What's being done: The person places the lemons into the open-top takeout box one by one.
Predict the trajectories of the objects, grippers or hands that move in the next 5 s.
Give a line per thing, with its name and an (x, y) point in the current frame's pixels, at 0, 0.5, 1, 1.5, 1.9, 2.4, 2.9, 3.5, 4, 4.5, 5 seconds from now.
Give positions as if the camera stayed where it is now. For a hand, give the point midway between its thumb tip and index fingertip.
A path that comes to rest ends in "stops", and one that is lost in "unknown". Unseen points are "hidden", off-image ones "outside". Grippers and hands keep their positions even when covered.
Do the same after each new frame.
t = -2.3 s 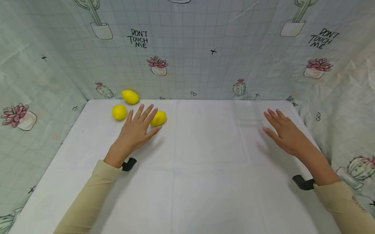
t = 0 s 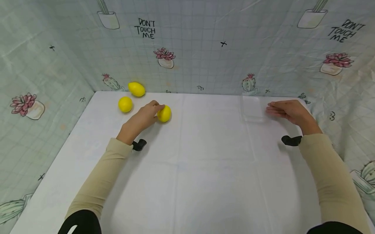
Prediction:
yellow lemon: (165, 114) (165, 116) (162, 119) (164, 118) (172, 115) (185, 110) (205, 110) (216, 108) (232, 105) (235, 100) (237, 96)
clear plastic takeout box: (254, 109) (251, 109) (249, 110) (248, 110) (248, 110) (247, 110) stops
left hand: (159, 113) (159, 117) (158, 120) (163, 119) (172, 117) (186, 110) (205, 111) (217, 109) (233, 106) (236, 101) (239, 96)
right hand: (269, 103) (266, 104) (265, 103) (264, 104) (264, 104) (263, 103) (262, 102) (260, 100) stops

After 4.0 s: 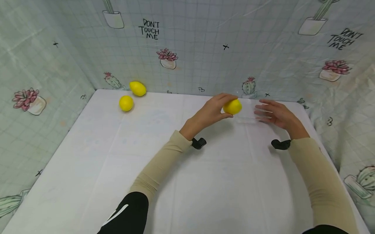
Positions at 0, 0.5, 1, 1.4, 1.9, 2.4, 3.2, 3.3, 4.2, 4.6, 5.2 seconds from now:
yellow lemon: (233, 107) (236, 102) (238, 98) (241, 93) (251, 84) (254, 88) (254, 95) (254, 96) (246, 101) stops
left hand: (234, 108) (237, 103) (240, 98) (243, 93) (253, 85) (254, 89) (256, 95) (256, 95) (214, 93) (179, 107) (127, 98)

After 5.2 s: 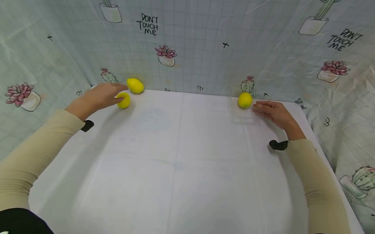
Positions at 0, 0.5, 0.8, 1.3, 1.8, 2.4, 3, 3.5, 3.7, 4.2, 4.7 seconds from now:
yellow lemon: (123, 100) (123, 100) (123, 100) (124, 101) (123, 101) (123, 103) (133, 100) (148, 102) (153, 102) (160, 104) (172, 104)
left hand: (124, 96) (115, 99) (120, 100) (122, 101) (122, 103) (122, 105) (134, 101) (148, 104) (154, 103) (162, 105) (173, 105)

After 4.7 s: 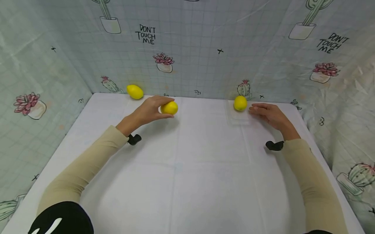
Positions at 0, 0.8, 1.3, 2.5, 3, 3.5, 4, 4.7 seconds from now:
yellow lemon: (170, 108) (193, 108) (208, 106) (228, 98) (236, 93) (239, 96) (238, 103) (235, 103)
left hand: (171, 109) (195, 110) (211, 108) (231, 100) (239, 94) (241, 96) (239, 102) (236, 102)

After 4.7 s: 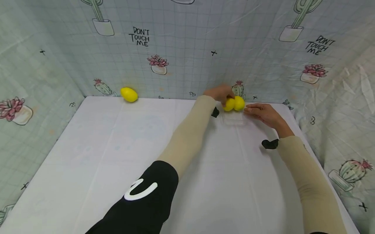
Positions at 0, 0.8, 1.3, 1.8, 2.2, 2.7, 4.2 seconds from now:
yellow lemon: (229, 104) (232, 113) stops
yellow lemon: (129, 95) (129, 95) (129, 95) (129, 95) (134, 94) (138, 95) (166, 90)
left hand: (230, 103) (164, 96) (123, 85) (122, 90) (130, 90) (137, 91) (168, 91)

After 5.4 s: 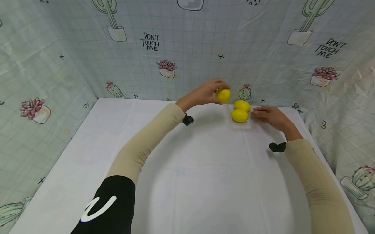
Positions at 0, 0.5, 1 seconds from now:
yellow lemon: (223, 96) (238, 99) (244, 100)
left hand: (226, 96) (240, 100) (245, 102)

